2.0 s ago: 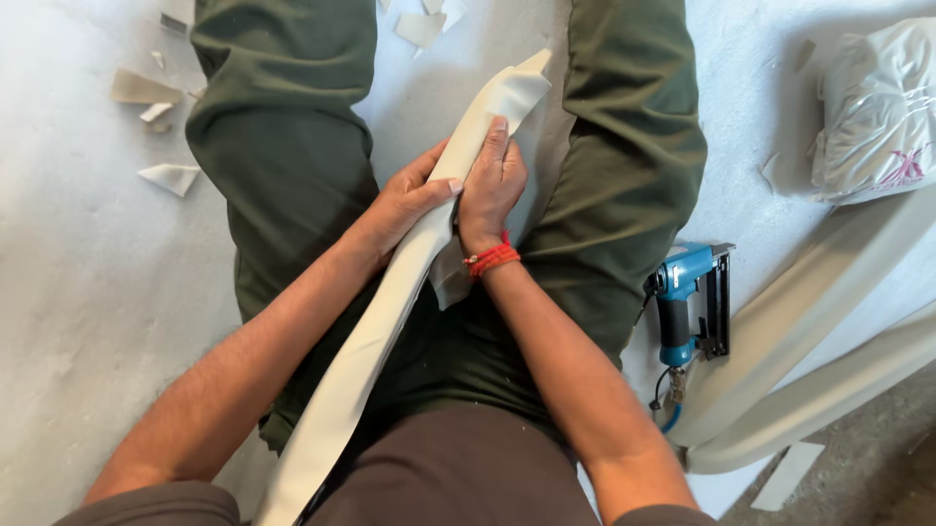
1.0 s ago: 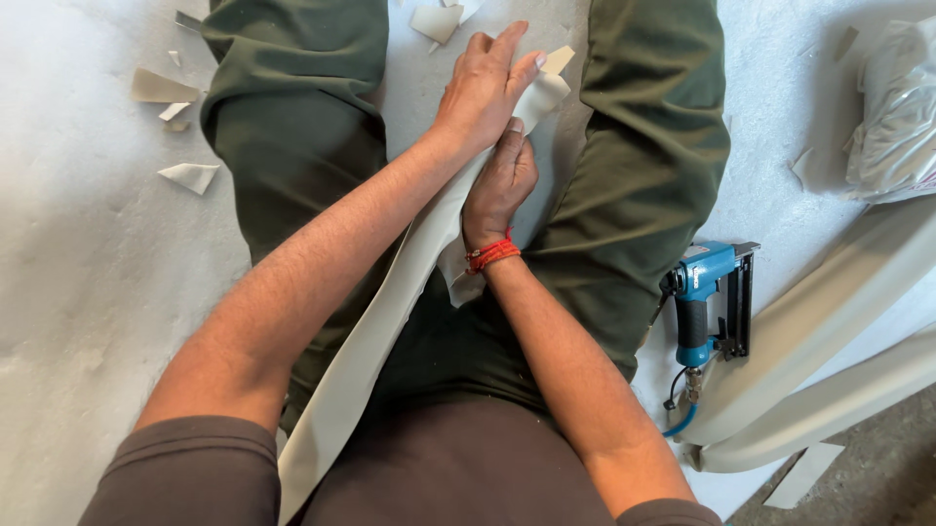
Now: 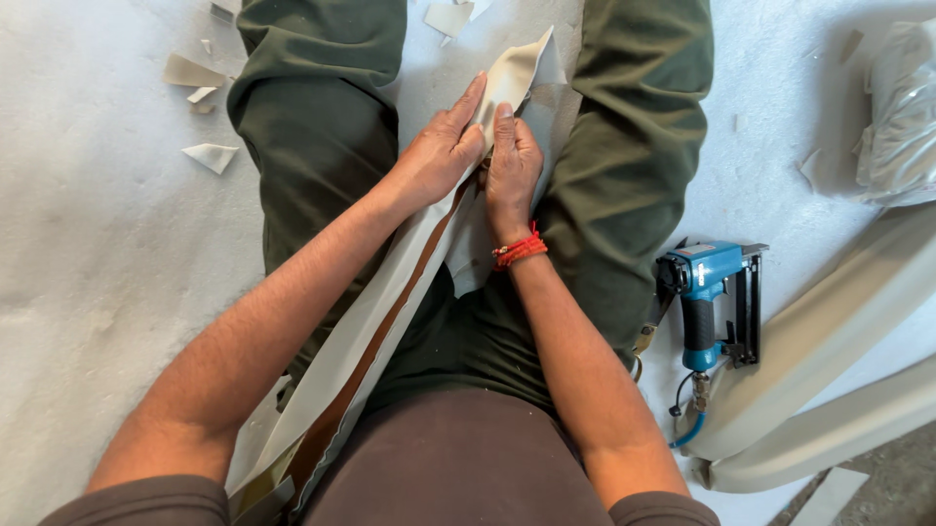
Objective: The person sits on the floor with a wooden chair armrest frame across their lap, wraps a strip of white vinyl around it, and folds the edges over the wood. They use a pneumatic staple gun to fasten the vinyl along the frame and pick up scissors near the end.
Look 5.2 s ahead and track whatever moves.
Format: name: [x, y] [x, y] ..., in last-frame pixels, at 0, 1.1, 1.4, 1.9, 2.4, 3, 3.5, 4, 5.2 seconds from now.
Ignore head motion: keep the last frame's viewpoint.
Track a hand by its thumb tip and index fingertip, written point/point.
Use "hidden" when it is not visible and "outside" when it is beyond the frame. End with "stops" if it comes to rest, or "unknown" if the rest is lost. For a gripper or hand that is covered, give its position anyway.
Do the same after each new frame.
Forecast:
wooden armrest frame wrapped in white vinyl: [412, 266] [515, 335] [494, 351] [473, 347] [503, 337] [487, 330] [477, 326] [484, 319] [404, 257]
left hand: [484, 130]/[484, 72] [596, 310]/[616, 270] [582, 321]/[603, 277] [517, 327]/[542, 274] [591, 308]/[597, 245] [578, 399]/[613, 343] unknown
right hand: [509, 111]/[492, 147] [587, 318]/[569, 334] [591, 326]/[570, 336] [529, 321]/[525, 339] [525, 324]/[528, 338] [520, 317]/[518, 341] [522, 313]/[525, 341] [519, 312]/[517, 334] [493, 114]/[473, 124]

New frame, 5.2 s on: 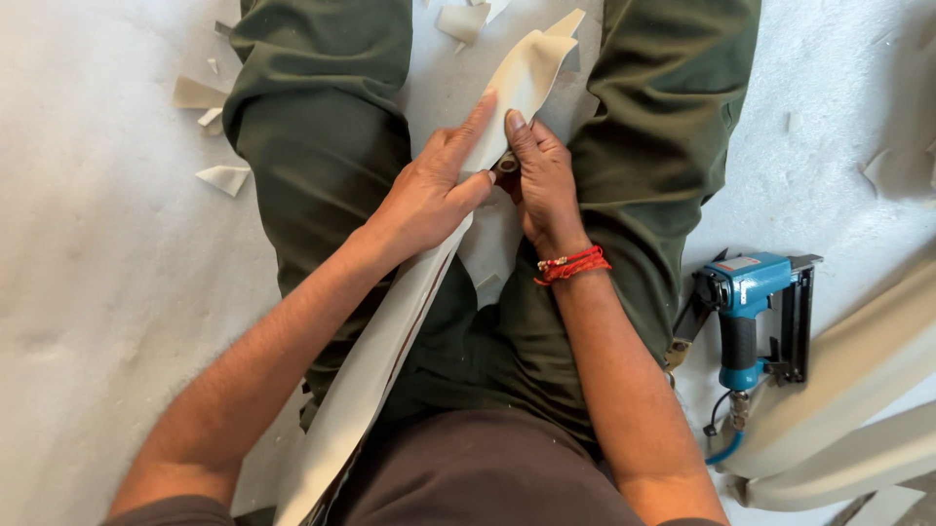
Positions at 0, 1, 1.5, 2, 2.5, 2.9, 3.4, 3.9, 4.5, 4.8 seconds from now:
wooden armrest frame wrapped in white vinyl: [424, 270] [428, 270] [441, 262] [440, 259] [422, 278] [426, 286] [473, 386] [484, 374] stops
blue pneumatic staple gun: [755, 314] [755, 314] [755, 314] [755, 314] [755, 314] [755, 314] [755, 314] [777, 312] [699, 406] [677, 405]
left hand: [484, 182]/[484, 96] [489, 208]/[513, 113] [573, 11]/[557, 33] [586, 42]/[587, 0] [501, 148]/[484, 81] [513, 152]/[504, 74] [600, 330]/[650, 242] [593, 328]/[646, 237] [602, 332]/[659, 244] [600, 337]/[661, 246]
right hand: [519, 118]/[497, 128] [554, 68]/[512, 92] [557, 86]/[512, 119] [556, 91]/[516, 94] [537, 83]/[504, 128] [530, 91]/[508, 129] [724, 359]/[781, 349] [724, 325]/[802, 287] [658, 452]/[668, 441] [643, 451]/[657, 448]

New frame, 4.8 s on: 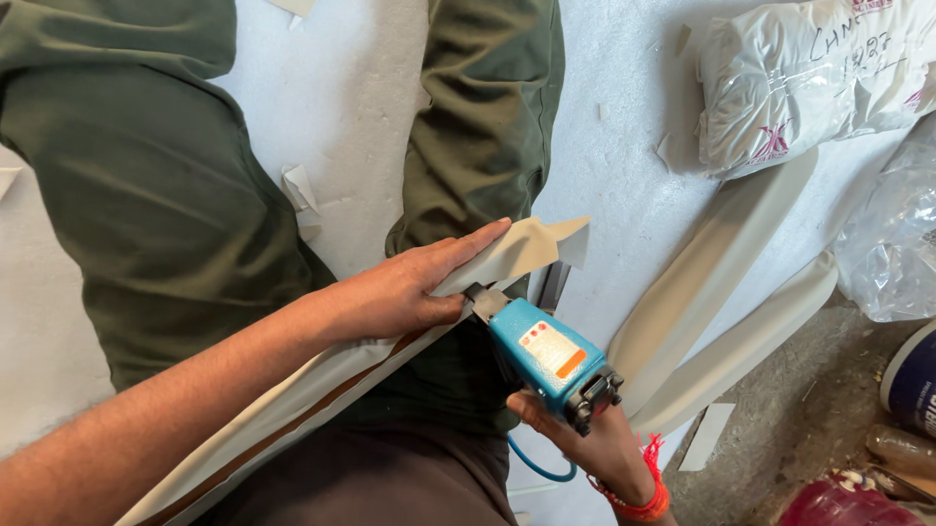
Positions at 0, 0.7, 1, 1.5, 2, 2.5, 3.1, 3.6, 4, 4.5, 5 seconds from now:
wooden armrest frame wrapped in white vinyl: [358, 359] [380, 329] [402, 311] [417, 305] [418, 314] [413, 315] [389, 343] [383, 334] [387, 336] [394, 330] [397, 328]
blue pneumatic staple gun: [537, 358] [600, 271] [586, 274] [594, 280] stops
left hand: [463, 306]/[504, 216] [468, 274]/[461, 190] [477, 215]/[458, 204] [471, 232]/[460, 239] [477, 243]/[473, 245] [442, 304]/[451, 243] [438, 324]/[453, 250] [460, 307]/[476, 245] [452, 313]/[484, 243] [453, 313]/[498, 253] [449, 310]/[494, 252]
right hand: [515, 406]/[528, 402] [576, 284]/[605, 262] [567, 307]/[614, 275] [499, 253]/[520, 214] [538, 241]/[530, 229] [556, 244]/[528, 231] [552, 258]/[536, 248] [479, 316]/[499, 281] [484, 292]/[495, 267] [482, 294]/[491, 270] [488, 300]/[478, 309]

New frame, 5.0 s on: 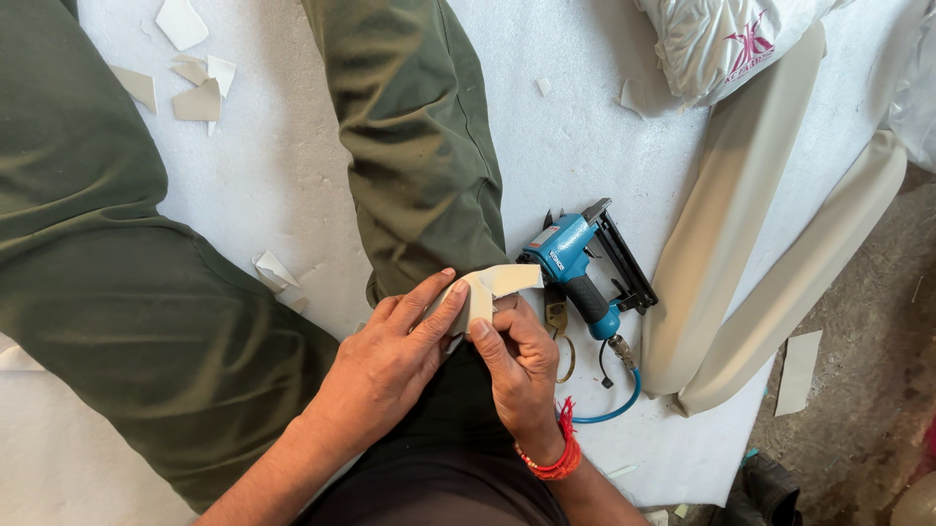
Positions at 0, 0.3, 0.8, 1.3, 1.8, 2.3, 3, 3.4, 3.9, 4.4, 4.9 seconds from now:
left hand: [441, 348]/[463, 281] [441, 350]/[461, 283] [454, 297]/[482, 282] [477, 301]/[474, 296] [487, 295]/[471, 289] [486, 319]/[484, 253] [452, 345]/[468, 288] [454, 345]/[460, 275] [453, 345]/[455, 283] [455, 352]/[468, 307] [434, 358]/[480, 309]
right hand: [477, 325]/[472, 336] [466, 326]/[462, 322] [469, 325]/[459, 318] [476, 329]/[465, 326] [476, 315]/[487, 309] [477, 308]/[486, 301] [481, 329]/[485, 334] [469, 315]/[479, 316] [467, 324]/[475, 338] [490, 323]/[488, 332] [494, 324]/[480, 324]

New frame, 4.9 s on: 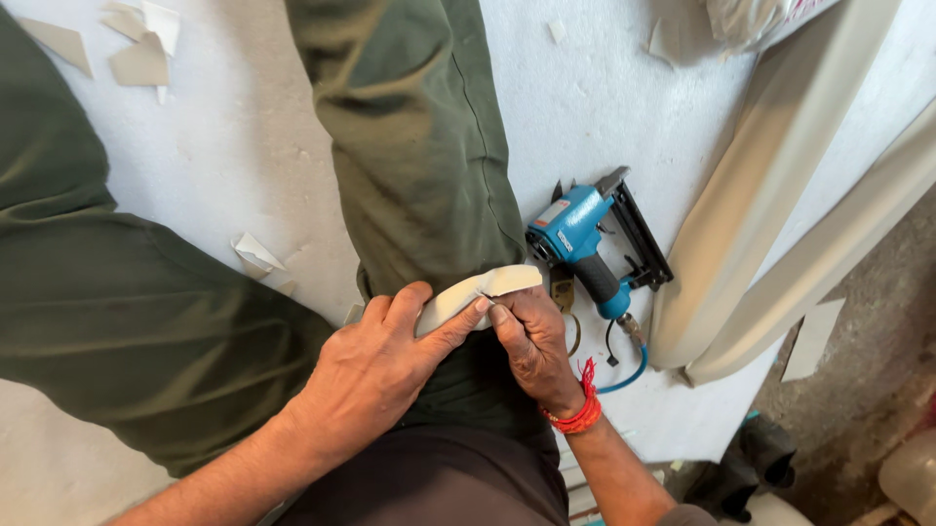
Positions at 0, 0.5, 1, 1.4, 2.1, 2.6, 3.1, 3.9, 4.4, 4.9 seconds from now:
wooden armrest frame wrapped in white vinyl: [383, 373] [392, 376] [397, 378] [393, 381] [393, 379] [365, 398] [405, 364] [408, 346] [416, 331] [445, 234]
blue pneumatic staple gun: [598, 244] [598, 244] [612, 219] [645, 383] [611, 354] [665, 286] [650, 253] [589, 278] stops
left hand: [431, 347]/[480, 298] [425, 339]/[490, 291] [443, 333]/[499, 289] [448, 333]/[507, 284] [448, 339]/[499, 291] [447, 358]/[440, 257] [460, 343]/[463, 250] [425, 356]/[414, 260] [418, 351]/[416, 266] [441, 285]/[463, 217]
right hand: [496, 312]/[481, 309] [532, 315]/[513, 310] [599, 263]/[646, 198] [612, 416]/[625, 390] [579, 392]/[589, 372] [631, 328]/[646, 324] [616, 283]/[637, 285] [524, 279]/[507, 265] [479, 274]/[483, 295] [459, 259]/[452, 258]

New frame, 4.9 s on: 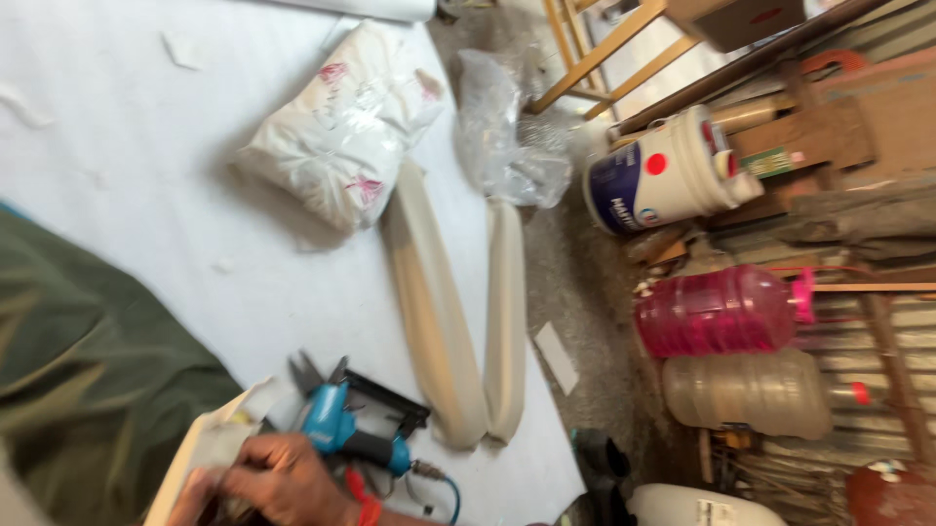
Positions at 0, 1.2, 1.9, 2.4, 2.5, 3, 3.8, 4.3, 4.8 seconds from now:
wooden armrest frame wrapped in white vinyl: [197, 460] outside outside outside outside outside outside outside outside
blue pneumatic staple gun: [358, 424] [358, 424] [358, 424] [358, 424] [353, 413] [357, 405] [390, 418] [379, 428] [381, 451]
left hand: [218, 514]/[212, 434] outside/[187, 455] outside/[221, 447] outside/[242, 445] outside/[245, 444] outside/[243, 438] outside/[255, 436] outside/[254, 434] [239, 514]/[256, 460]
right hand: [220, 472]/[214, 477] [261, 442]/[251, 450] [258, 446]/[256, 461] [352, 411]/[344, 399] [360, 425]/[365, 387] [369, 440]/[371, 367] [381, 463]/[383, 449] [375, 474]/[375, 456] [380, 502]/[380, 479]

